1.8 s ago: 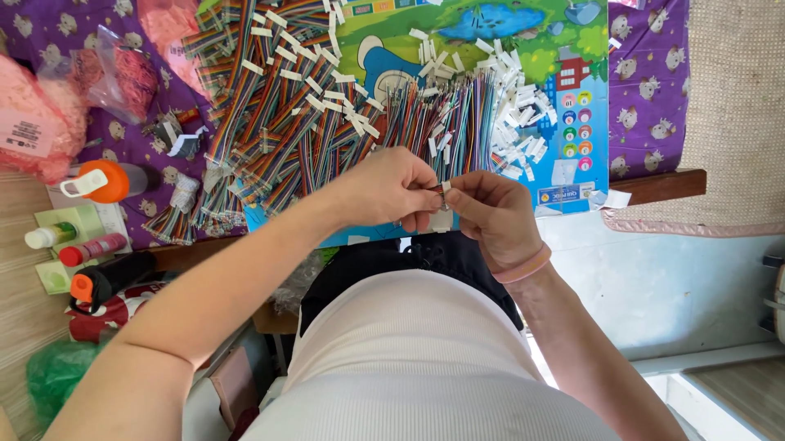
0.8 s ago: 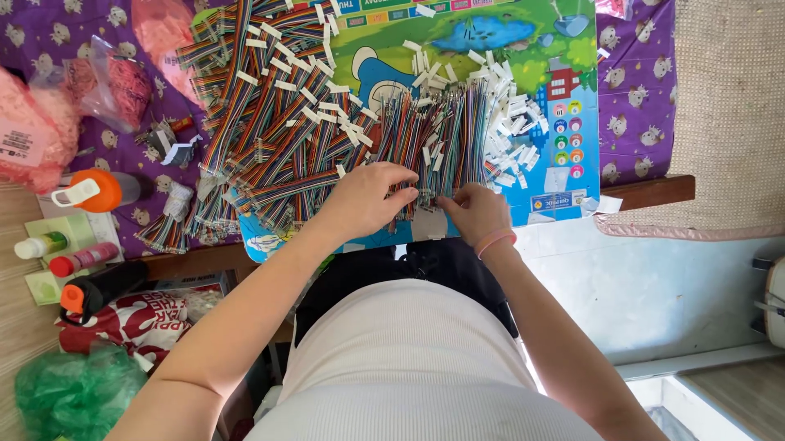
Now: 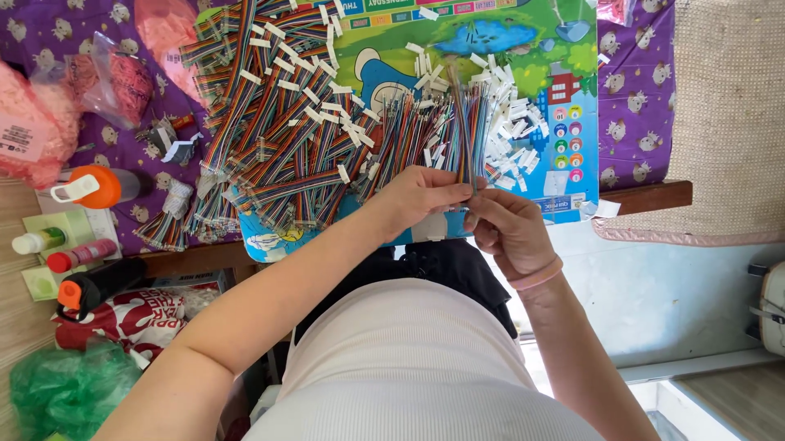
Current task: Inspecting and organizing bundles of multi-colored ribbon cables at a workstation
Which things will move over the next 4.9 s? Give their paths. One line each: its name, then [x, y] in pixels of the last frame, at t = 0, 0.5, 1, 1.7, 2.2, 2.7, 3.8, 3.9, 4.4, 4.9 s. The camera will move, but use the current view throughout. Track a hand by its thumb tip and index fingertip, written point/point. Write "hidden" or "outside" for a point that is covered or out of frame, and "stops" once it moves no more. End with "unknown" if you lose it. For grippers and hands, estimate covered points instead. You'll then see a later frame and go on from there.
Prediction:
rainbow ribbon cable: [466, 132] [441, 148] [426, 171] [406, 227] [403, 232] [393, 229] [393, 242] [393, 243] [387, 245] [376, 235]
small white plastic connector: hidden hidden hidden [472, 213] [471, 218] [471, 224] [449, 199] [444, 202] [454, 220] [449, 226]
left hand: [481, 188]/[487, 190] [464, 164]/[471, 167] [440, 109]/[451, 116] [454, 194]/[455, 196] [454, 200]/[453, 203] [445, 202]/[446, 204] [444, 228]/[451, 229] [447, 228]/[454, 229] [445, 236]/[450, 238] [433, 238]/[439, 240]
right hand: [471, 200]/[468, 203] [453, 215]/[455, 223] [449, 220]/[438, 224] [474, 163]/[453, 176] [467, 180]/[458, 191] [467, 185]/[450, 174] [457, 209]/[447, 194] [452, 213]/[441, 202] [454, 224]/[449, 195] [457, 230]/[445, 216]

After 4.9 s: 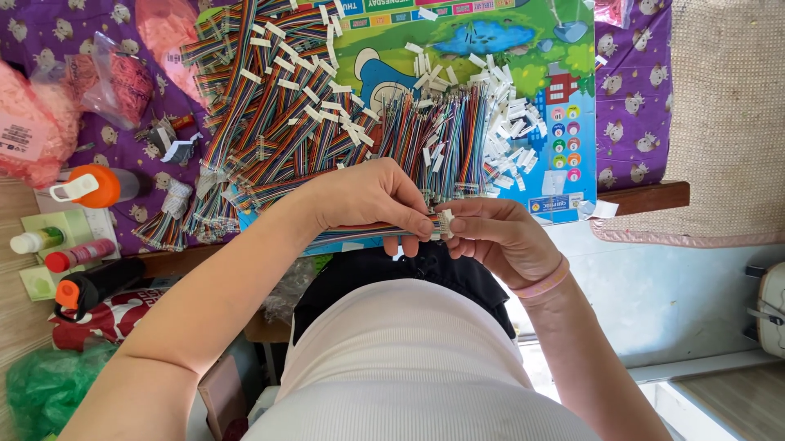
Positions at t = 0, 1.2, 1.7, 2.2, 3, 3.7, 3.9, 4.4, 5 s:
rainbow ribbon cable: [374, 232] [374, 227] [373, 227] [372, 232] [372, 227] [376, 235] [373, 237] [385, 218] [392, 217]
small white plastic connector: [446, 223] [447, 218] [447, 218] [447, 222] [444, 215] [442, 212] [435, 221] [433, 218] [435, 202]
left hand: [431, 234]/[436, 236] [430, 231]/[435, 235] [429, 230]/[436, 235] [430, 234]/[436, 238] [430, 228]/[433, 233] [428, 228]/[432, 235] [427, 233]/[430, 238] [418, 224]/[418, 241] [428, 209]/[417, 228]
right hand: [455, 227]/[442, 213] [458, 222]/[444, 206] [457, 223]/[445, 206] [457, 226]/[443, 211] [455, 218]/[442, 206] [447, 216]/[442, 206] [434, 227]/[435, 217] [431, 221]/[430, 213] [436, 206]/[434, 201]

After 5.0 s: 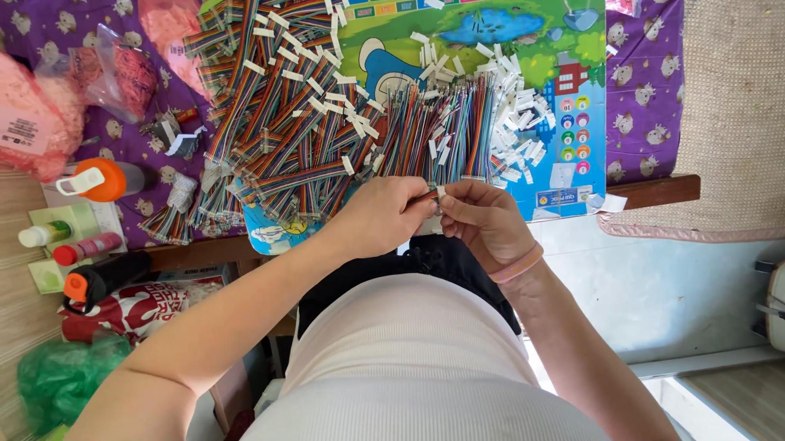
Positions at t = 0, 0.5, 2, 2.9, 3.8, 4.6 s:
rainbow ribbon cable: [399, 211] [289, 157] [296, 161] stops
rainbow ribbon cable: hidden hidden [484, 129] [451, 110] [430, 191] [424, 196]
handful of white plastic connectors: [531, 115] [531, 115] [559, 123] [493, 189] [501, 165] [493, 171]
small white plastic connector: [442, 196] [332, 134] [341, 139] stops
left hand: [435, 202]/[424, 222] [336, 154]/[334, 155] [487, 157]/[482, 166] [464, 159]/[466, 155] [467, 158]/[468, 159] [459, 160]/[461, 162]
right hand: [443, 200]/[440, 194] [548, 149]/[566, 134] [571, 91]/[564, 103] [453, 179]/[453, 188] [470, 126]/[469, 151] [467, 135]/[466, 154]

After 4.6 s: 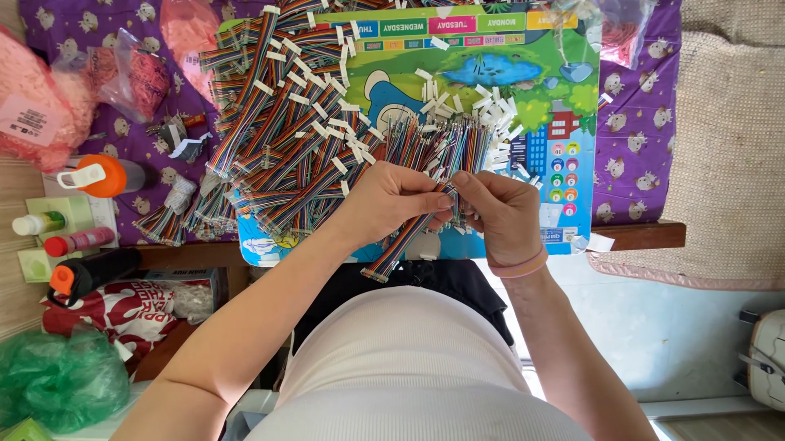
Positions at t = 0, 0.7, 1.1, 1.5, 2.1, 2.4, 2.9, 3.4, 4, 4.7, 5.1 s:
rainbow ribbon cable: [412, 229] [408, 233] [396, 229] [384, 228] [365, 242] [364, 241] [361, 240] [360, 239] [362, 240] [365, 237] [369, 242]
handful of white plastic connectors: [476, 216] [473, 219] [468, 217] [469, 218] [475, 245] [473, 247] [472, 247] [473, 245] [469, 237] [459, 238] [459, 238]
small white plastic connector: hidden hidden hidden [448, 189] [438, 223] [438, 225] [435, 227] [434, 227] [432, 217] [420, 227] [423, 229]
left hand: [448, 199]/[450, 200] [452, 203]/[452, 207] [448, 199]/[446, 201] [435, 207]/[437, 209] [423, 246]/[423, 245] [422, 247]/[424, 245] [416, 246]/[420, 242] [415, 241]/[421, 240] [414, 228]/[418, 237] [404, 237]/[407, 251] [405, 229]/[410, 246]
right hand: [457, 176]/[456, 193] [456, 175]/[452, 192] [458, 171]/[449, 189] [458, 194]/[441, 175] [448, 228]/[435, 213] [449, 231]/[436, 217] [446, 233]/[434, 217] [442, 234]/[433, 219] [432, 225]/[433, 216] [420, 235]/[423, 227] [421, 234]/[422, 225]

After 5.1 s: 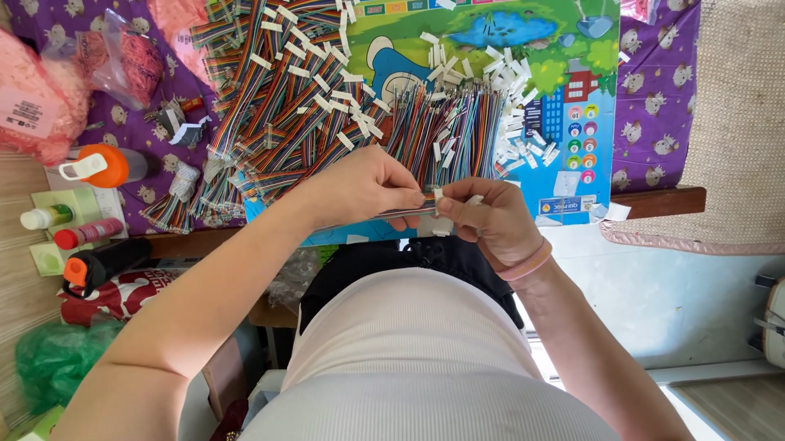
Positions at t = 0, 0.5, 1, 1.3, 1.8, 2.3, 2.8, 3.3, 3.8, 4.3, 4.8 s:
rainbow ribbon cable: [383, 216] [323, 144] [333, 146] stops
rainbow ribbon cable: hidden hidden [487, 147] [494, 142] [495, 145] [497, 144] [494, 136] [466, 156] [442, 203] [437, 208] [424, 201]
handful of white plastic connectors: [476, 208] [528, 207] [505, 217] [537, 214] [525, 220] [528, 225] [523, 226] [521, 227] [511, 192] [508, 197] [503, 194]
small white plastic connector: [438, 200] [342, 94] [343, 92] [343, 92] [343, 92] [343, 92] [343, 92] hidden hidden hidden hidden
left hand: [419, 201]/[425, 218] [355, 130]/[347, 110] [400, 147]/[401, 118] [437, 173]/[441, 169] [485, 185]/[478, 210] [503, 178]/[499, 181] [514, 182]/[512, 178] [484, 93]/[498, 103] [480, 176]/[484, 176] [482, 178]/[487, 177] [464, 178]/[467, 178]
right hand: [436, 205]/[436, 197] [498, 178]/[494, 186] [471, 195]/[486, 199] [506, 192]/[508, 200] [498, 198]/[497, 199] [506, 193]/[502, 201] [497, 204]/[493, 215] [485, 211]/[468, 207] [492, 142]/[480, 154] [490, 144]/[478, 165] [511, 160]/[467, 140]

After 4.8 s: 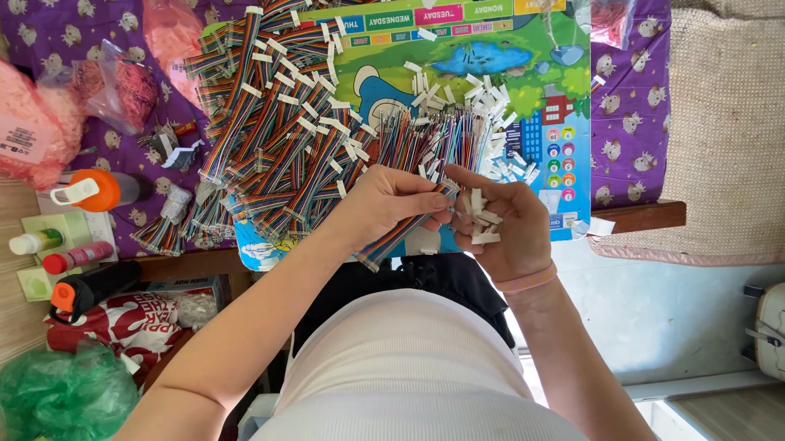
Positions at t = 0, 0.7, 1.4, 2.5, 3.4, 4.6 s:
rainbow ribbon cable: [407, 227] [393, 241] [389, 244] [382, 244] [383, 244] [395, 240]
handful of white plastic connectors: [482, 219] [478, 229] [482, 256] [497, 256] [499, 257] [482, 244]
small white plastic connector: hidden [463, 196] [449, 228] [452, 233] [453, 234] [443, 235]
left hand: [444, 205]/[448, 204] [443, 232]/[448, 234] [438, 242]/[449, 239] [435, 249]/[439, 252] [437, 248]/[442, 251] [421, 244]/[425, 261]
right hand: [488, 187]/[447, 168] [459, 210]/[444, 181] [453, 237]/[428, 215] [462, 242]/[451, 226] [463, 241]/[452, 230] [442, 240]/[444, 231]

